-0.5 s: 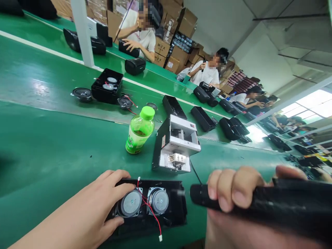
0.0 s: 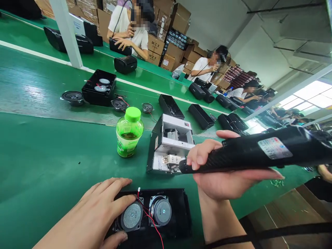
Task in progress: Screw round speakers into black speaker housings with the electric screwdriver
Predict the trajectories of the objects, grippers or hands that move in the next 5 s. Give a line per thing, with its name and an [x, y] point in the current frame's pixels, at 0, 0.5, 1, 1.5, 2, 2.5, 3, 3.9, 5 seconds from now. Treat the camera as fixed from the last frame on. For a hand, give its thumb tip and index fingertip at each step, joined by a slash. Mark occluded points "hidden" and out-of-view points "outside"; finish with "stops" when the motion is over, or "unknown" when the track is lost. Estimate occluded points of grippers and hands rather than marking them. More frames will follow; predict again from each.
black electric screwdriver: [254, 152] [233, 178] [210, 173] [193, 180] [191, 175] [251, 152] [228, 237] [203, 236] outside
left hand: [112, 223]/[131, 200] [112, 222]/[131, 203] [113, 223]/[132, 206] [116, 222]/[134, 206] [115, 219]/[133, 203] [120, 222]/[132, 200] [116, 225]/[137, 209] [119, 223]/[136, 210] [117, 226]/[134, 213]
right hand: [298, 176]/[215, 135] [287, 202]/[211, 160] [234, 192]/[176, 163] [209, 205]/[163, 171] [233, 207]/[180, 165] [290, 173]/[204, 136] [237, 241]/[222, 220] [205, 234]/[198, 225] outside

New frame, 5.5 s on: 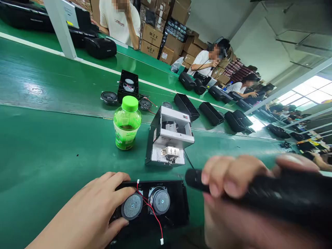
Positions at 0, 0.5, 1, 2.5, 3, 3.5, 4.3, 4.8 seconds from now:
black electric screwdriver: [270, 194] [234, 139] [161, 160] [195, 155] [233, 136] [237, 150] hidden hidden
left hand: [114, 211]/[132, 198] [117, 234]/[114, 175] [120, 240]/[116, 175] [117, 235]/[117, 174] [119, 230]/[114, 175] [119, 229]/[116, 172] [126, 236]/[120, 171] [132, 246]/[119, 172]
right hand: [314, 200]/[263, 160] [295, 145]/[215, 124] [210, 165]/[142, 144] unknown

